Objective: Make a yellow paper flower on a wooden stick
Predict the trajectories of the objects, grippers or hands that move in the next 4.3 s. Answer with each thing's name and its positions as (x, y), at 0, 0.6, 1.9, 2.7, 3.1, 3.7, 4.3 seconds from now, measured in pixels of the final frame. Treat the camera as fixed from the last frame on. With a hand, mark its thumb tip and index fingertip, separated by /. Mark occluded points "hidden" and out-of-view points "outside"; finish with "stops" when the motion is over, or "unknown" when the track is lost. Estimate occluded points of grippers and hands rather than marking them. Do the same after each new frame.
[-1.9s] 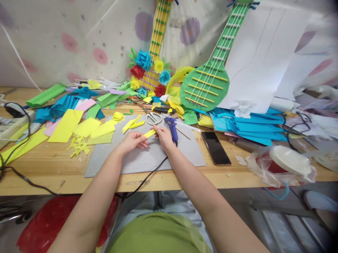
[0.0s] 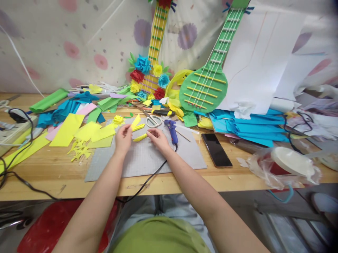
folded yellow paper strip: (135, 123) (152, 130) (150, 133) (151, 132) (148, 135) (148, 135) (146, 136)
folded yellow paper strip: (134, 124) (134, 124) (140, 126) (149, 132) (147, 136) stops
left hand: (130, 128)/(131, 125) (152, 136)/(149, 134) (145, 133)/(138, 129) (148, 135)/(145, 134) (145, 131)/(148, 130) (147, 132)/(147, 132) (146, 130)/(148, 135)
right hand: (147, 133)/(148, 132) (151, 130)/(153, 131) (152, 131)/(152, 134) (152, 131)/(154, 135) (149, 133)/(152, 136) stops

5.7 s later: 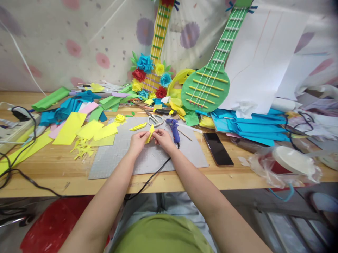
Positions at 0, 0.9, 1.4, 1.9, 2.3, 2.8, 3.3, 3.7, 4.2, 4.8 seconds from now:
folded yellow paper strip: (150, 134) (151, 131) (153, 130) (152, 131) (150, 134) (152, 135) (150, 133) (144, 131) stops
folded yellow paper strip: (150, 134) (151, 131) (153, 130) (152, 131) (150, 134) (152, 135) (150, 133) (144, 131) stops
left hand: (151, 132)/(152, 133) (152, 136)/(151, 141) (154, 135)/(152, 138) (152, 133)/(150, 136) (148, 134)/(147, 135) (151, 136)/(150, 138) (147, 134)/(144, 137) (138, 129)/(138, 133) (132, 122)/(131, 123) (140, 128)/(140, 126)
right hand: (151, 133)/(153, 134) (153, 130)/(156, 132) (151, 132)/(155, 136) (155, 128)/(159, 133) (154, 129)/(159, 134) (155, 128)/(157, 133) (156, 127)/(158, 136) stops

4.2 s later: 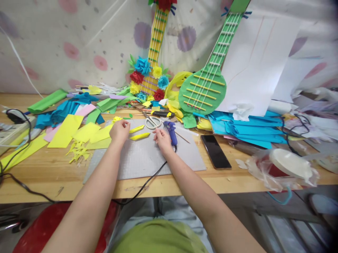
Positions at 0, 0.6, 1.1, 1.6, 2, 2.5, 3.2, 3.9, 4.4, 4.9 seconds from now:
folded yellow paper strip: (137, 129) (140, 128) (138, 130) (147, 135) (148, 136) stops
left hand: (130, 124)/(129, 125) (138, 130)/(137, 128) (139, 123)/(139, 124) (145, 131)/(142, 132) (147, 134)/(142, 133) (147, 135)/(141, 134) (147, 135)/(142, 135) (148, 135)/(143, 135) (148, 135)/(145, 131) (147, 135)/(146, 132)
right hand: (156, 127)/(153, 133) (155, 128)/(152, 134) (151, 131)/(152, 134) (147, 136)/(149, 134) (149, 135)/(151, 136) stops

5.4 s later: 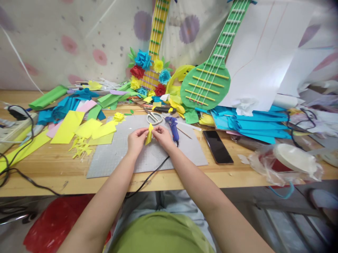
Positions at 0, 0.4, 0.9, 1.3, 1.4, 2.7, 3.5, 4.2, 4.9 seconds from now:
folded yellow paper strip: (149, 134) (149, 134) (149, 134) (149, 134) (149, 133) (153, 127) (153, 127) (148, 132) (150, 129)
left hand: (149, 131)/(149, 129) (149, 131)/(148, 128) (149, 131)/(149, 129) (150, 131)/(147, 128) (150, 131)/(148, 128) (151, 127)/(151, 132) (143, 134)/(141, 133) (150, 132)/(152, 131) (151, 130)/(153, 133)

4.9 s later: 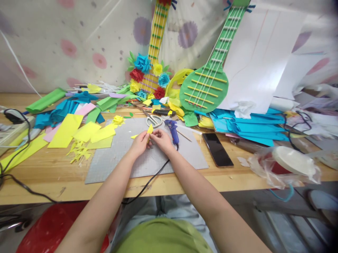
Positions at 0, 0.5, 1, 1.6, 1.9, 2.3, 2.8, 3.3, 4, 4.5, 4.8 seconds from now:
folded yellow paper strip: (135, 136) (141, 135) (146, 134) (149, 136) (148, 137) (149, 133) (148, 135) (146, 138) (146, 138) (149, 137) (149, 131)
folded yellow paper strip: (149, 132) (151, 133) (150, 134) (149, 136) (148, 137) (149, 133) (148, 135) (145, 138) (145, 137) (149, 137) (149, 131)
folded yellow paper strip: (149, 132) (151, 133) (150, 134) (149, 136) (148, 137) (149, 133) (148, 135) (145, 138) (145, 137) (149, 137) (149, 131)
folded yellow paper strip: (149, 132) (151, 133) (150, 134) (149, 136) (148, 137) (149, 133) (148, 135) (145, 138) (145, 137) (149, 137) (149, 131)
left hand: (151, 134)/(153, 137) (148, 130)/(148, 128) (141, 138)/(141, 136) (153, 135)/(154, 133) (151, 134)/(154, 133) (150, 136)/(148, 126) (143, 137)/(144, 135) (142, 139)/(142, 137) (140, 139)/(140, 138) (148, 138)/(151, 137) (148, 134)/(150, 134)
right hand: (150, 135)/(153, 135) (153, 130)/(156, 133) (152, 132)/(155, 133) (150, 135)/(152, 136) (150, 136)/(151, 137) (151, 135)/(153, 132) (152, 137)/(152, 135) (152, 138)/(152, 137) (152, 139)/(152, 137) (152, 138)/(152, 138) (151, 133)/(152, 128)

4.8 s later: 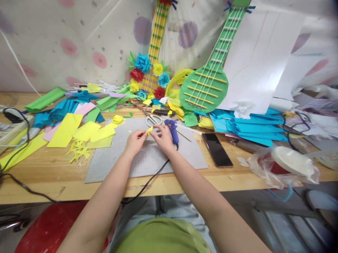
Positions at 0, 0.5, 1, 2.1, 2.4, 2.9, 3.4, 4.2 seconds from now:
folded yellow paper strip: (149, 131) (152, 139) (153, 135) (152, 134) (151, 137) (150, 138) stops
folded yellow paper strip: (149, 131) (152, 139) (153, 135) (152, 134) (151, 137) (150, 138) stops
folded yellow paper strip: (149, 131) (152, 139) (153, 135) (152, 134) (151, 137) (150, 138) stops
folded yellow paper strip: (149, 131) (152, 139) (153, 135) (152, 134) (151, 137) (150, 138) stops
left hand: (148, 133)/(150, 133) (155, 136)/(154, 138) (153, 136)/(152, 137) (150, 134)/(149, 136) (148, 137)/(148, 138) (154, 139)/(152, 145) (151, 134)/(155, 141) (148, 136)/(152, 142)
right hand: (152, 132)/(153, 127) (154, 130)/(156, 135) (152, 131)/(154, 133) (155, 129)/(157, 131) (155, 129)/(154, 132) stops

